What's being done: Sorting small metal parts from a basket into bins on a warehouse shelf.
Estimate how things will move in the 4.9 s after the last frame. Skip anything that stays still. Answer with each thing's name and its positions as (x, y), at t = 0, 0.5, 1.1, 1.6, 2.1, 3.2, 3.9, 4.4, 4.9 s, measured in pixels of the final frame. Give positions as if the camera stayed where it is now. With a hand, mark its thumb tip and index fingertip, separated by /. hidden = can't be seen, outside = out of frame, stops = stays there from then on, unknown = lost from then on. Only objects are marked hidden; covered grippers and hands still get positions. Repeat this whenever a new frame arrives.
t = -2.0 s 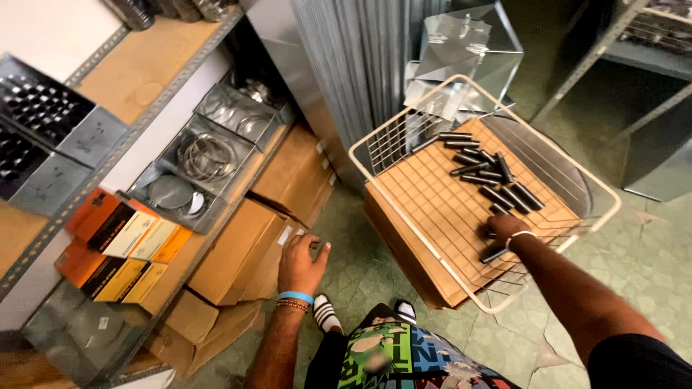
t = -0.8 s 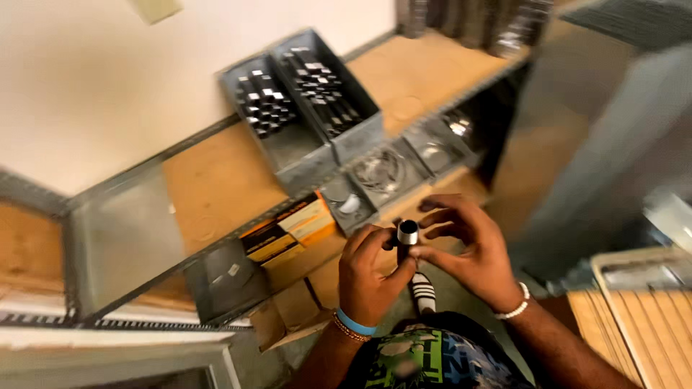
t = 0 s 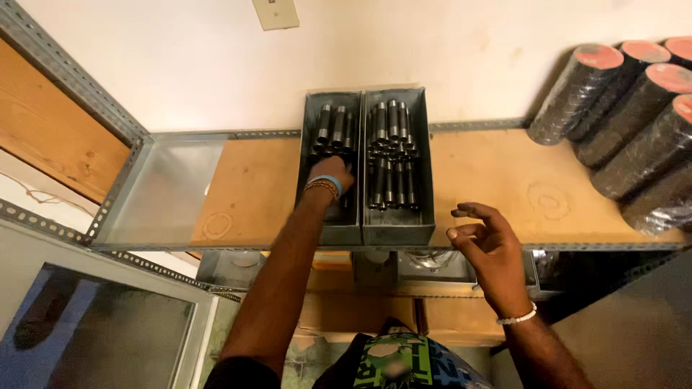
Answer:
black threaded pipe nipple: outside outside outside outside outside outside outside (402, 292) hidden
left hand: (351, 172)/(341, 183) (351, 178)/(350, 192) (328, 273)/(322, 255) (369, 362)/(371, 345) outside outside outside (432, 270)/(408, 258) (388, 177)/(387, 182)
right hand: (451, 232)/(462, 207) (441, 219)/(458, 195) outside outside outside outside outside/(379, 381) (443, 284)/(446, 260) (487, 243)/(481, 230)

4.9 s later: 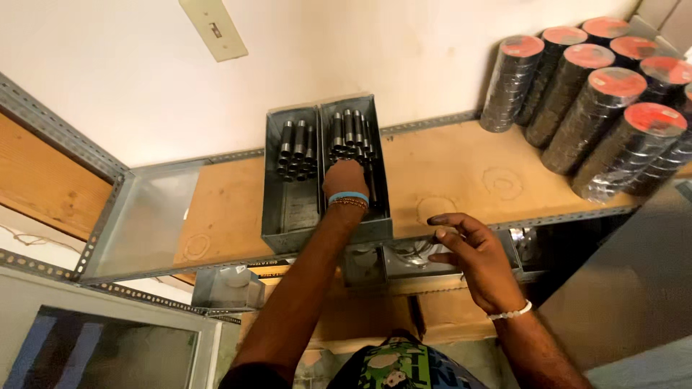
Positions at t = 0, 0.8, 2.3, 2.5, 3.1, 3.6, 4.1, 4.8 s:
black threaded pipe nipple: outside outside outside outside outside outside outside (306, 188)
left hand: (354, 184)/(354, 188) (357, 203)/(346, 204) outside outside outside outside/(388, 372) outside/(335, 375) (319, 200)/(303, 202)
right hand: (439, 233)/(434, 221) (424, 223)/(421, 217) outside outside outside outside outside/(344, 370) (382, 226)/(392, 194)

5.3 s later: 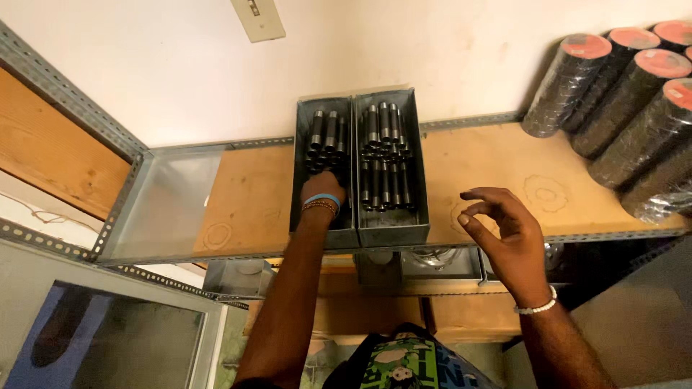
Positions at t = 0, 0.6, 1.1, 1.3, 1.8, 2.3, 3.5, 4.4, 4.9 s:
left hand: (335, 190)/(333, 197) (341, 204)/(344, 197) outside/(445, 385) outside outside outside outside (411, 192)/(388, 199) (377, 189)/(377, 192)
right hand: (460, 217)/(469, 196) (476, 300)/(497, 283) outside outside outside outside outside (486, 244)/(480, 233) (508, 228)/(501, 220)

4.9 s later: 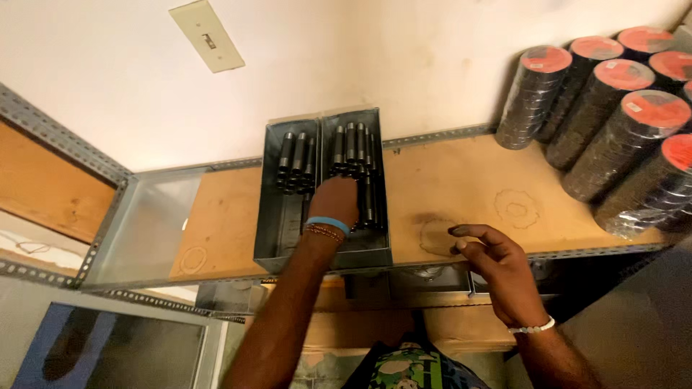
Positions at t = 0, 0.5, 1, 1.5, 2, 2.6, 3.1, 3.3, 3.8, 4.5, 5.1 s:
left hand: (346, 204)/(347, 207) (349, 213)/(350, 199) (352, 209)/(354, 193) (358, 218)/(353, 189) (352, 226)/(352, 193) (372, 215)/(375, 204) (434, 363)/(434, 351) outside outside outside outside
right hand: (462, 244)/(456, 235) (453, 250)/(447, 242) (452, 253)/(447, 249) (451, 254)/(445, 248) (446, 259)/(440, 253) (465, 303)/(471, 291) outside outside outside outside outside

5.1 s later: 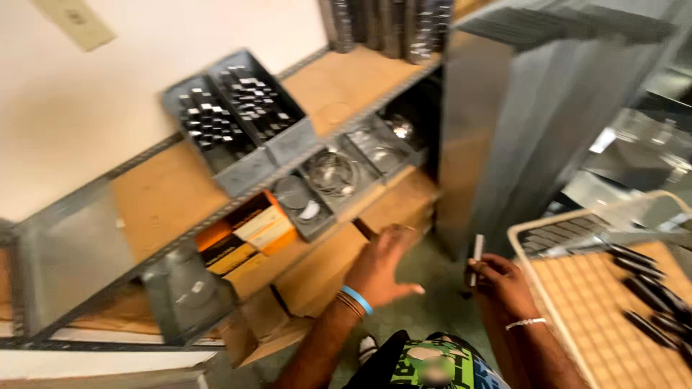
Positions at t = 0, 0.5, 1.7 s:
black threaded pipe nipple: (476, 260) (322, 244) (228, 152)
left hand: (420, 293)/(414, 234) (342, 270)/(319, 222) (226, 170)/(223, 153)
right hand: (472, 264)/(474, 263) (336, 253)/(335, 252) (313, 135)/(300, 139)

